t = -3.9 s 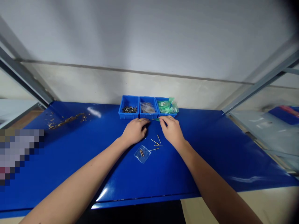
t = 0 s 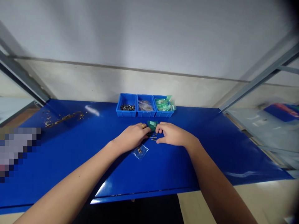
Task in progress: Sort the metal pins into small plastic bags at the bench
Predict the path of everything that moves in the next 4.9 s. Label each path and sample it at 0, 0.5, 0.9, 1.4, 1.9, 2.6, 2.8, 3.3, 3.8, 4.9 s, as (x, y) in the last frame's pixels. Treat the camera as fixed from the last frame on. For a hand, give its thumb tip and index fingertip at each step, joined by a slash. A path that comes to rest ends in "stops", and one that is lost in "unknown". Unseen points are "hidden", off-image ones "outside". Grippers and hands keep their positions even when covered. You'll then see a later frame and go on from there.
bunch of metal pins: (151, 136) (150, 136) (148, 136) (148, 136) (147, 136) (147, 135) (147, 135) (146, 134) (149, 134) (147, 132)
left hand: (147, 136)/(150, 133) (146, 139)/(144, 135) (143, 139)/(138, 132) (130, 128)/(135, 128) (138, 132)/(138, 133) (141, 136)/(142, 137) (141, 135)/(143, 136) (148, 141)/(146, 134) (146, 133)/(144, 133) (139, 130)/(143, 129)
right hand: (157, 143)/(156, 134) (157, 137)/(156, 136) (156, 139)/(152, 130) (156, 139)/(149, 131) (153, 138)/(151, 136) (152, 136)/(152, 137) (151, 135)/(152, 137) (152, 134)/(152, 135) (152, 134)/(153, 136) (154, 129)/(151, 125)

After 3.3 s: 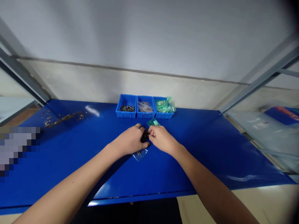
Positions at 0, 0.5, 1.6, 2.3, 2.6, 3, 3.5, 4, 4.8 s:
bunch of metal pins: (145, 136) (147, 135) (146, 132) (151, 129) (152, 131) (160, 124) (156, 126) (157, 127) (150, 133)
left hand: (147, 142)/(145, 136) (145, 134)/(144, 134) (138, 131)/(143, 130) (149, 128)/(156, 123) (149, 128)/(156, 123) (139, 127)/(139, 125) (144, 133)/(143, 131) (140, 133)/(145, 131) (148, 128)/(155, 128)
right hand: (151, 135)/(151, 137) (151, 135)/(152, 137) (154, 130)/(151, 127) (153, 120)/(151, 126) (153, 123)/(152, 122) (164, 117)/(159, 116) (160, 118)/(154, 118) (160, 117)/(155, 119) (152, 121)/(148, 123)

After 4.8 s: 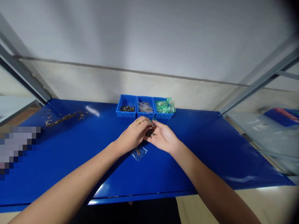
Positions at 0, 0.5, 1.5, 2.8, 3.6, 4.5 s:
bunch of metal pins: (150, 133) (154, 129) (155, 128) (151, 129) (152, 131) (153, 134)
left hand: (148, 128)/(155, 129) (129, 124)/(128, 125) (138, 128)/(141, 130) (140, 126)/(147, 123) (137, 120)/(141, 117) (138, 119)/(141, 118)
right hand: (152, 121)/(148, 123) (156, 120)/(150, 122) (158, 119)/(152, 121) (156, 119)/(148, 120) (154, 121)/(148, 124) (147, 128)/(147, 128)

